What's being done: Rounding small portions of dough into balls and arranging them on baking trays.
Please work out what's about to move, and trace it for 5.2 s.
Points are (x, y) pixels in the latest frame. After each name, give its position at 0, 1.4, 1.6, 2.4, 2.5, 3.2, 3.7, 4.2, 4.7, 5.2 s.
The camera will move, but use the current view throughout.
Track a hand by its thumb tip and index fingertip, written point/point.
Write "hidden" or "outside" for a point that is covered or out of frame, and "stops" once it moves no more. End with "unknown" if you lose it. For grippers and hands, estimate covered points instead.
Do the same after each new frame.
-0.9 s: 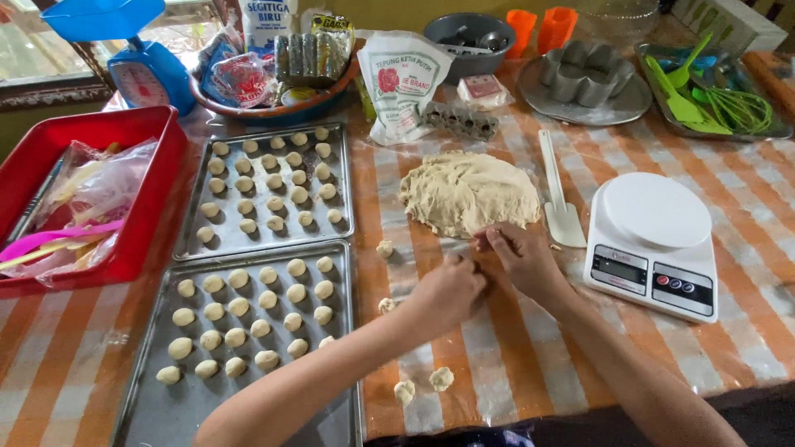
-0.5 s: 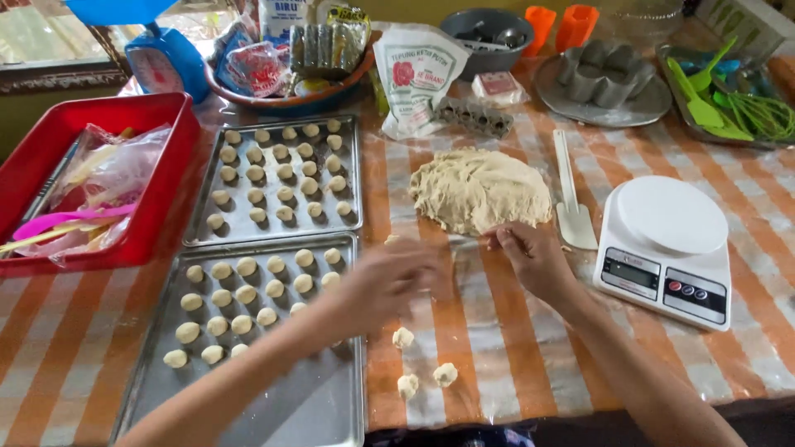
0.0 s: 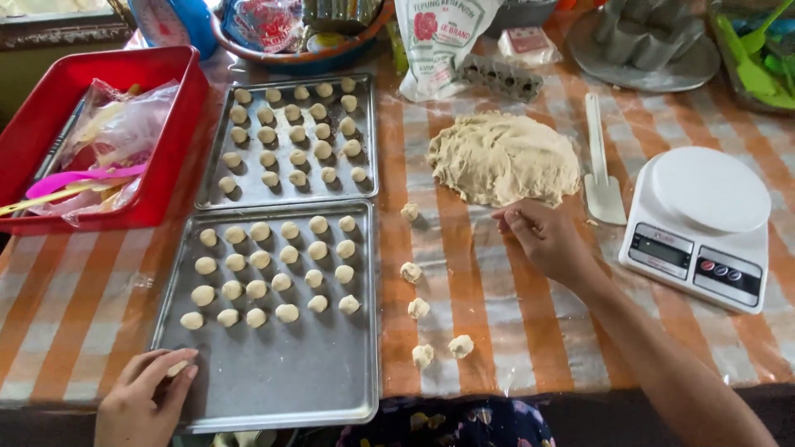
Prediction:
left hand: (193, 369)/(193, 353) (427, 204)/(428, 210) (427, 205)/(426, 210) (434, 224)/(424, 204) (435, 226)/(424, 203) (434, 230)/(424, 202) (430, 225)/(423, 201) (427, 212)/(422, 198) (433, 229)/(424, 199) (432, 234)/(424, 205)
right hand: (510, 216)/(494, 220) (470, 255)/(458, 226) (482, 286)/(472, 273) (476, 277)/(460, 250) (475, 292)/(459, 266) (477, 249)/(452, 206) (441, 247)/(435, 217) (480, 223)/(463, 201) (495, 268)/(483, 239) (501, 248)/(480, 232)

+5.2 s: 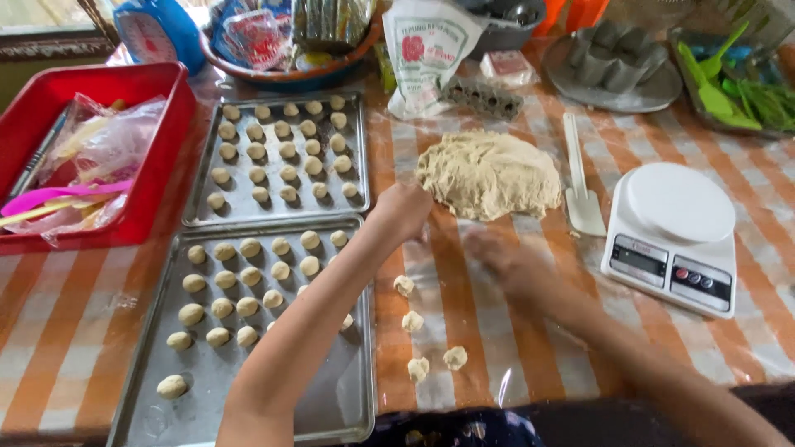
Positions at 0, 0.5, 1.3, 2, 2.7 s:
left hand: (421, 248)/(413, 219) (420, 240)/(412, 215) (455, 261)/(481, 249) (221, 385)/(221, 373) (168, 393)/(173, 367)
right hand: (489, 261)/(468, 245) (481, 286)/(467, 275) (510, 247)/(502, 219) (500, 261)/(485, 246) (499, 262)/(484, 253)

